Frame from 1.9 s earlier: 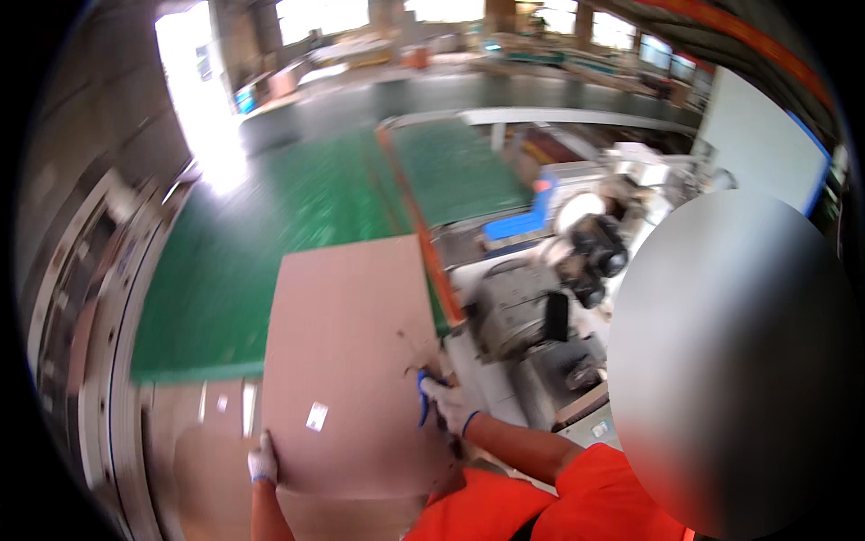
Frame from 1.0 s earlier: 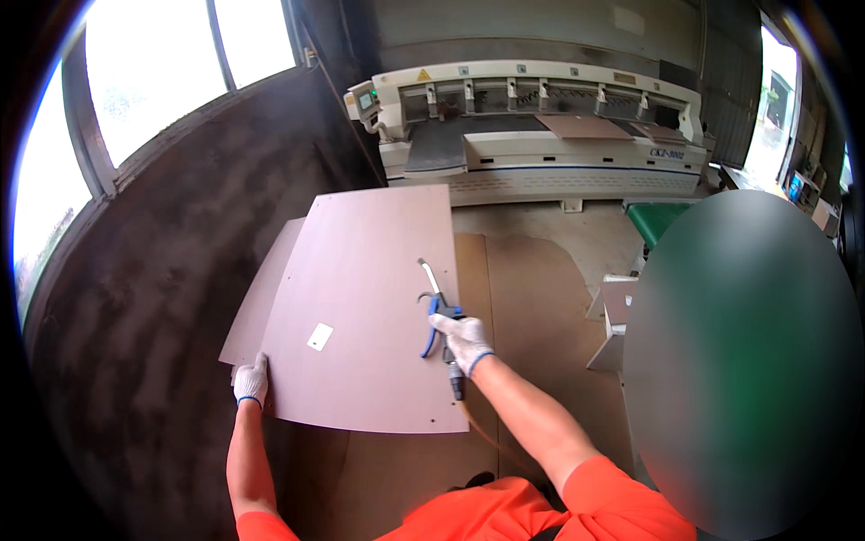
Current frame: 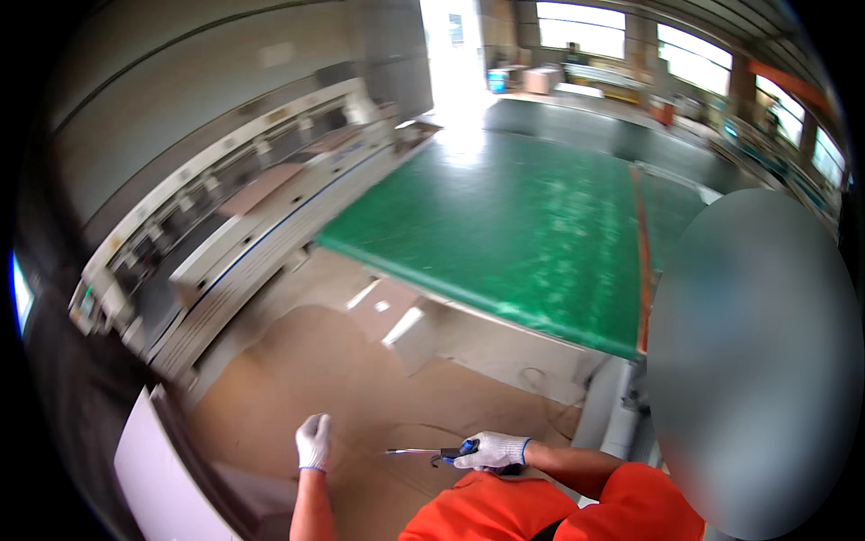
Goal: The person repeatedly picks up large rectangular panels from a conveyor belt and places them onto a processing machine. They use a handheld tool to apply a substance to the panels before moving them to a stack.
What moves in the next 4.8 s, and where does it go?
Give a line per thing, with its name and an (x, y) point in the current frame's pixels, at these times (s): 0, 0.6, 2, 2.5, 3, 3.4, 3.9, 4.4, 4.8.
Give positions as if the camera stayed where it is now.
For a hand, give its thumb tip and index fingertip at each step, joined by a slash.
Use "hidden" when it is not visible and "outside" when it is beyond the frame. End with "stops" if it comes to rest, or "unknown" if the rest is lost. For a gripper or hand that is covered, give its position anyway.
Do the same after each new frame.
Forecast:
blue air blow gun: (457, 453) (612, 396) (617, 370) (625, 395) (619, 397) (620, 372) (627, 389) (634, 407) (551, 396)
pinkish-brown panel with white label: hidden (750, 251) (750, 251) (679, 248) (657, 244) (640, 232) (640, 265) (624, 316) (429, 343)
left hand: (326, 419)/(328, 419) (524, 302)/(520, 297) (616, 261)/(615, 247) (642, 245)/(640, 233) (618, 219)/(610, 213) (582, 223)/(571, 218) (524, 276)/(511, 273) (473, 325)/(458, 340) (304, 401)/(300, 422)
right hand: (458, 461)/(473, 461) (604, 406)/(604, 414) (606, 367)/(599, 387) (613, 388)/(608, 401) (611, 390)/(602, 403) (612, 368)/(607, 385) (628, 385)/(620, 394) (636, 405)/(629, 410) (546, 397)/(547, 395)

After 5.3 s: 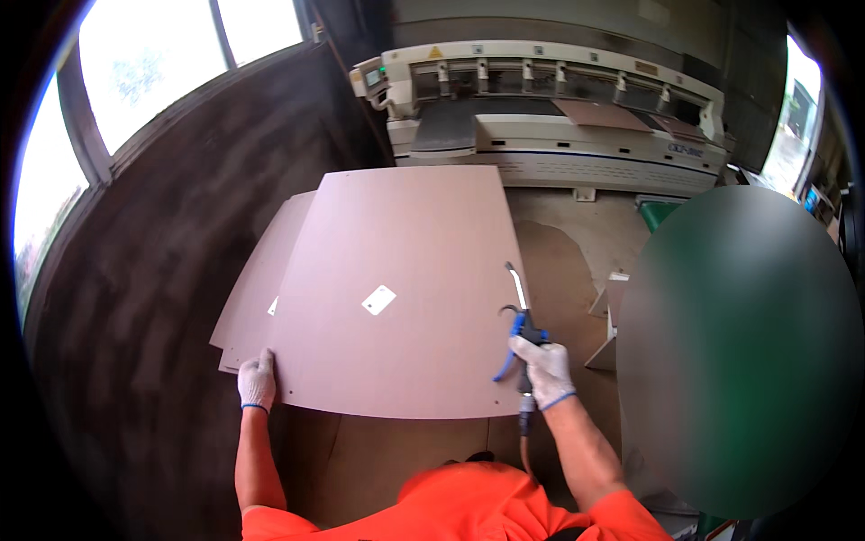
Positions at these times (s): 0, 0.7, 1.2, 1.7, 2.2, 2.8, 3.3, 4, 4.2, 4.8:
blue air blow gun: (524, 334) (423, 263) (470, 374) (595, 468) outside outside hidden outside outside (708, 512)
pinkish-brown panel with white label: (399, 291) (307, 286) (310, 259) (376, 215) stops
large pinkish-brown panel with yellow tape: hidden hidden hidden hidden hidden hidden hidden hidden (749, 511) (772, 479)
left hand: (266, 350)/(266, 374) (298, 279)/(280, 269) (377, 224)/(365, 217) (448, 241)/(441, 243) (727, 437)/(725, 438) (739, 454)/(748, 444) (756, 436)/(764, 428) (788, 441)/(794, 431) (791, 440)/(797, 429) (790, 398)/(790, 387)
right hand: (514, 342)/(518, 351) (427, 273)/(444, 267) (481, 366)/(494, 363) (587, 477)/(585, 490) outside outside unknown

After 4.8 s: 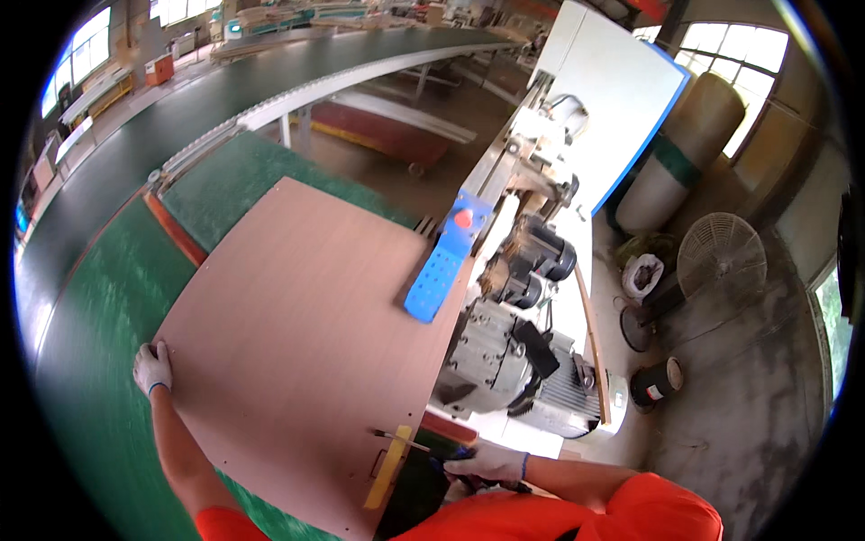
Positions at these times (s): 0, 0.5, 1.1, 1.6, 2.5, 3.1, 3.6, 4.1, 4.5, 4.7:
blue air blow gun: (446, 460) (469, 487) (522, 470) outside hidden outside outside (533, 458) (495, 440) (466, 430)
large pinkish-brown panel with yellow tape: (304, 345) (379, 453) outside hidden hidden hidden hidden hidden hidden hidden
left hand: (161, 341)/(149, 345) (204, 508)/(198, 518) outside unknown
right hand: (447, 467)/(457, 478) (468, 489)/(476, 494) (520, 473)/(514, 473) outside unknown

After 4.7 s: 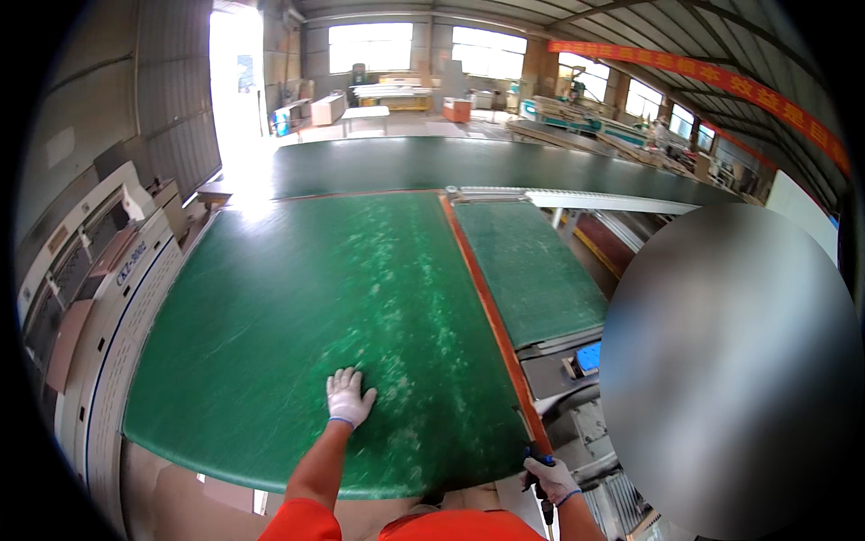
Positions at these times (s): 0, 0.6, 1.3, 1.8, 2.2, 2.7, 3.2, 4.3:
blue air blow gun: (538, 457) (525, 439) (528, 453) (527, 450) (528, 450) (535, 446) (580, 438) (616, 431)
pinkish-brown panel with corner label: (669, 260) (669, 260) (669, 260) (669, 260) (669, 260) (669, 260) (669, 260) (521, 310)
left hand: (373, 392)/(359, 373) (380, 366)/(368, 353) (396, 363)/(385, 350) (409, 364)/(400, 351) (413, 362)/(404, 349) (417, 361)/(408, 348) (420, 357)/(412, 344) (447, 279)/(438, 271)
right hand: (529, 462)/(527, 468) (522, 433)/(516, 438) (525, 447)/(518, 453) (524, 447)/(516, 456) (523, 447)/(515, 455) (531, 445)/(526, 449) (572, 437)/(578, 448) (598, 434)/(613, 446)

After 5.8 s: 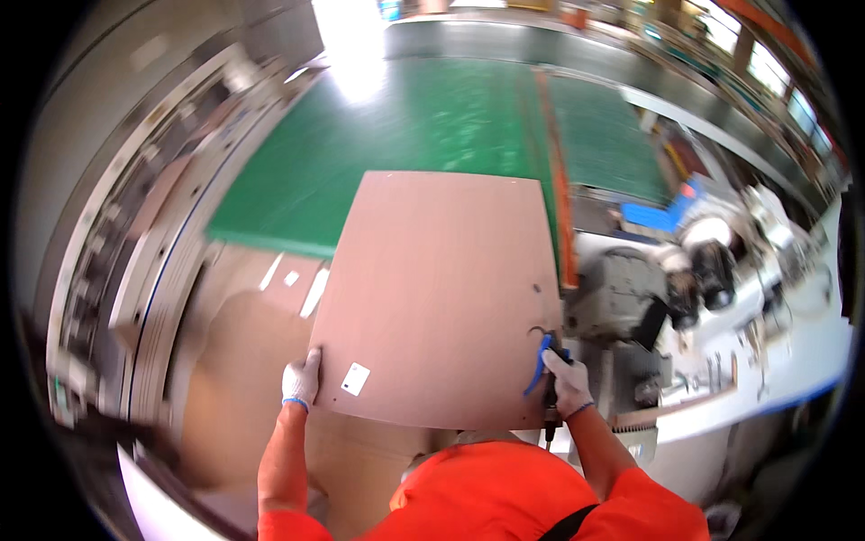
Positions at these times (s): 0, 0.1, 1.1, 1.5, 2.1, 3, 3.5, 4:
blue air blow gun: (550, 357) (534, 356) (313, 451) (216, 357) (152, 314) (177, 214) (181, 251) (173, 257)
pinkish-brown panel with corner label: (439, 298) (391, 317) (282, 529) (222, 460) (156, 388) (140, 237) (135, 258) (128, 266)
left hand: (320, 341)/(316, 362) (295, 365)/(292, 386) outside outside (239, 504)/(255, 503) (155, 325)/(158, 326) (173, 287)/(163, 290) (173, 282)/(167, 274)
right hand: (548, 357)/(546, 359) (532, 356)/(531, 357) (314, 462)/(332, 459) (216, 364)/(226, 362) (153, 317)/(163, 316) (175, 219)/(181, 217) (179, 256)/(185, 256) (172, 261)/(177, 260)

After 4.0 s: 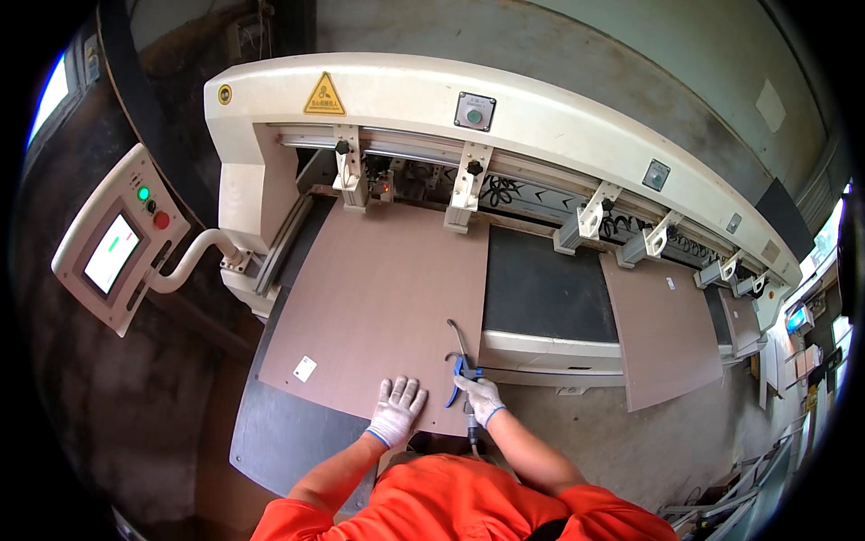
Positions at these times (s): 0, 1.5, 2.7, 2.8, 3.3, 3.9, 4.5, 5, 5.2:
blue air blow gun: (465, 371) (548, 434) (621, 514) (626, 508) (674, 466) (652, 522) outside (636, 533) (641, 529)
pinkish-brown panel with corner label: (385, 311) (422, 314) (487, 271) stops
left hand: (413, 418)/(423, 390) (427, 425)/(422, 383) (610, 369)/(606, 372) (608, 369)/(605, 373) (726, 385)/(728, 391) unknown
right hand: (456, 376)/(462, 384) (552, 445)/(560, 453) (619, 512)/(611, 515) (622, 507)/(615, 511) (669, 465)/(660, 473) (649, 521)/(642, 524) (643, 537)/outside (641, 526)/(631, 531) (646, 520)/(637, 527)

